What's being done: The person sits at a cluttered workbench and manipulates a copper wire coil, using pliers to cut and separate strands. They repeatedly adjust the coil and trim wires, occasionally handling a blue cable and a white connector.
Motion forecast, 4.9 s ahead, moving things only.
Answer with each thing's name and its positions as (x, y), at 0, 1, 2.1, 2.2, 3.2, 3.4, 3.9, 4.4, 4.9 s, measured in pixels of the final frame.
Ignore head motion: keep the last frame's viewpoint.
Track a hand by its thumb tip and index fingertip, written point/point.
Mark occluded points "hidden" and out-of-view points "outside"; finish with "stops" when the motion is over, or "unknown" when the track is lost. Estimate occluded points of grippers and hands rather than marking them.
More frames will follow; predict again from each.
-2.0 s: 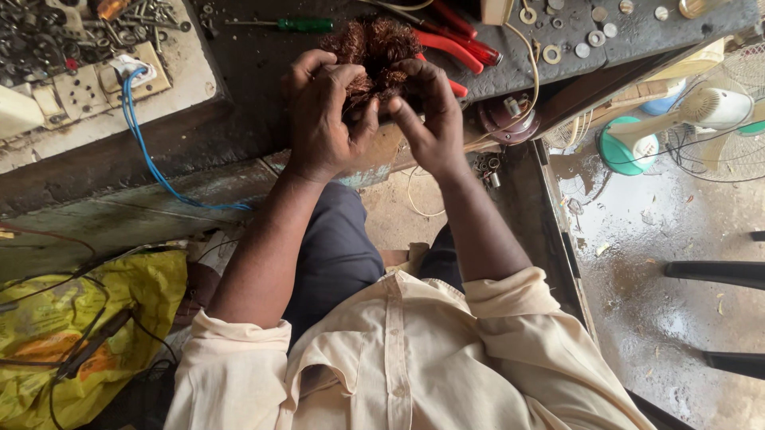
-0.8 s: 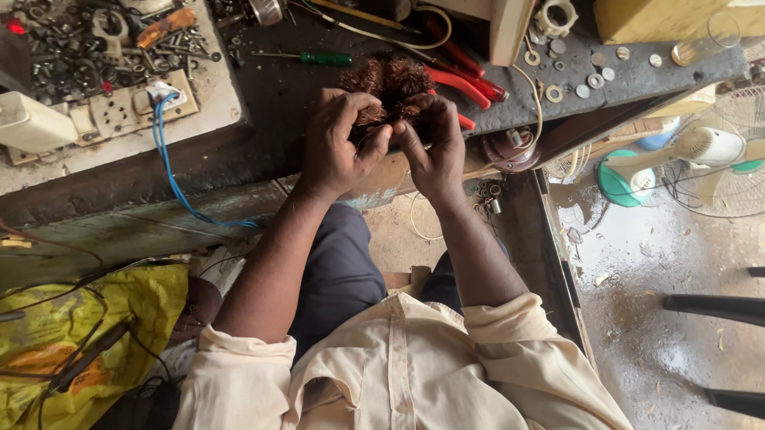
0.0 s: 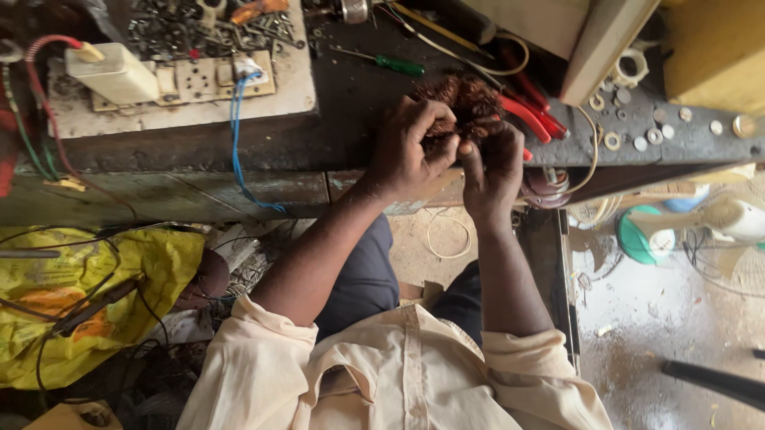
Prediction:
red-handled cutting pliers: (509, 116) (515, 117) (498, 137) (497, 144) (459, 192) (456, 186) (457, 187) (461, 189) (455, 188)
right hand: (464, 144)/(485, 128) (491, 156)/(515, 118) (481, 170)/(508, 130) (489, 178)/(514, 145) (448, 221)/(452, 195) (446, 216)/(452, 189) (457, 211)/(452, 193) (471, 207)/(458, 194) (445, 210)/(444, 184)

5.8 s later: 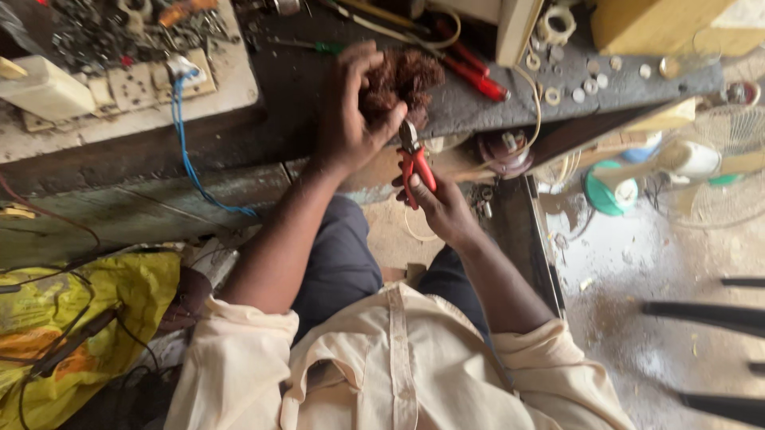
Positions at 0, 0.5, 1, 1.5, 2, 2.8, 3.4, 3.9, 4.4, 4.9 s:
left hand: (400, 106)/(378, 58) (401, 94)/(380, 43) stops
right hand: (414, 179)/(402, 168) (414, 177)/(410, 170) (418, 173)/(407, 168) (396, 175)/(394, 169) (388, 171)/(392, 157) (405, 187)/(408, 171) (406, 174)/(406, 160) (400, 167)/(400, 151) (410, 177)/(405, 162) (402, 160)/(404, 153)

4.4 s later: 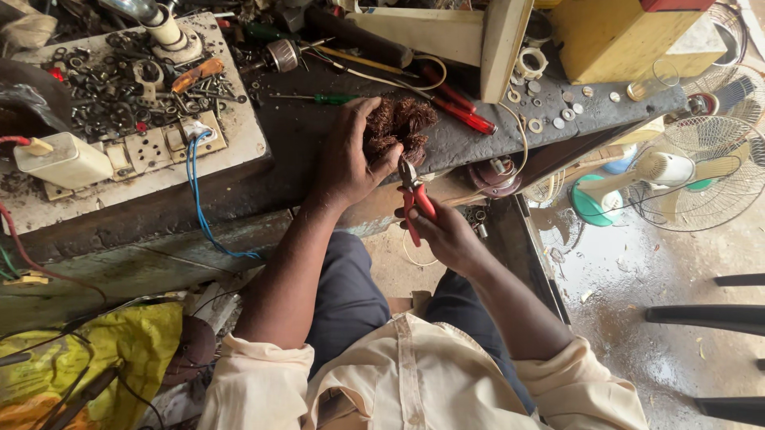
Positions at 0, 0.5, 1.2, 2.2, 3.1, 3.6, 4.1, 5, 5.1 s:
red-handled cutting pliers: (416, 197) (411, 191) (443, 225) (469, 118) stops
left hand: (399, 148)/(375, 99) (396, 149)/(371, 100) (399, 143)/(374, 95) (385, 128)/(375, 100) (362, 126)/(361, 102) (384, 120)/(386, 83) (422, 156)/(393, 101) (430, 164)/(407, 90) (428, 159)/(404, 90)
right hand: (411, 213)/(404, 199) (400, 197)/(401, 190) (444, 246)/(434, 234) (410, 128)/(410, 97) (392, 142)/(393, 89) (395, 135)/(405, 86) (400, 138)/(414, 96) (397, 146)/(420, 91) (396, 146)/(418, 93)

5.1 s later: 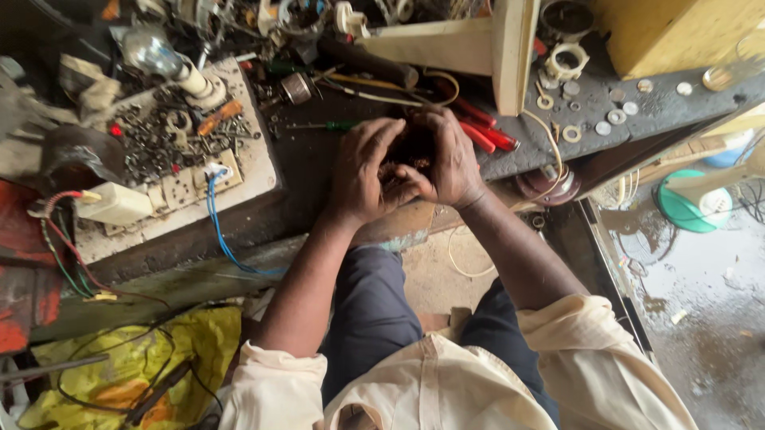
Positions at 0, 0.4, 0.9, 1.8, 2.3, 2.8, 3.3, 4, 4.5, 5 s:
left hand: (425, 185)/(399, 115) (422, 187)/(392, 113) (435, 182)/(407, 115) (433, 179)/(402, 123) (432, 189)/(398, 116) (424, 187)/(386, 115) (426, 191)/(391, 157) (415, 193)/(395, 167) (420, 192)/(397, 167) (414, 191)/(389, 162)
right hand: (395, 171)/(419, 116) (395, 166)/(416, 114) (402, 163)/(420, 114) (404, 163)/(412, 116) (401, 167)/(412, 120) (437, 152)/(438, 120) (434, 138)/(433, 116) (432, 127)/(430, 116) (434, 132)/(441, 115) (402, 187)/(427, 144)

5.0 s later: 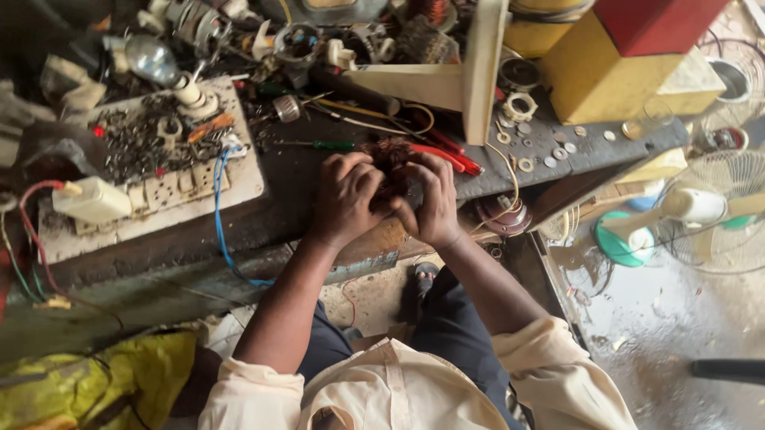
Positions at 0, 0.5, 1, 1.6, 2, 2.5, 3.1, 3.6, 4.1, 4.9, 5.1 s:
left hand: (399, 202)/(378, 175) (393, 202)/(379, 170) (376, 194)/(375, 164) (381, 201)/(373, 160) (378, 194)/(373, 168) (376, 192)/(370, 164) (374, 195)/(367, 165) (384, 191)/(394, 176) (392, 189)/(390, 178) (378, 188)/(380, 178) (377, 189)/(376, 180)
right hand: (390, 197)/(412, 160) (396, 213)/(388, 163) (393, 198)/(395, 163) (396, 201)/(408, 163) (402, 189)/(408, 165) (396, 198)/(408, 182) (394, 199)/(390, 188) (400, 193)/(402, 177) (399, 193)/(404, 174) (391, 188)/(396, 171) (392, 187)/(397, 171)

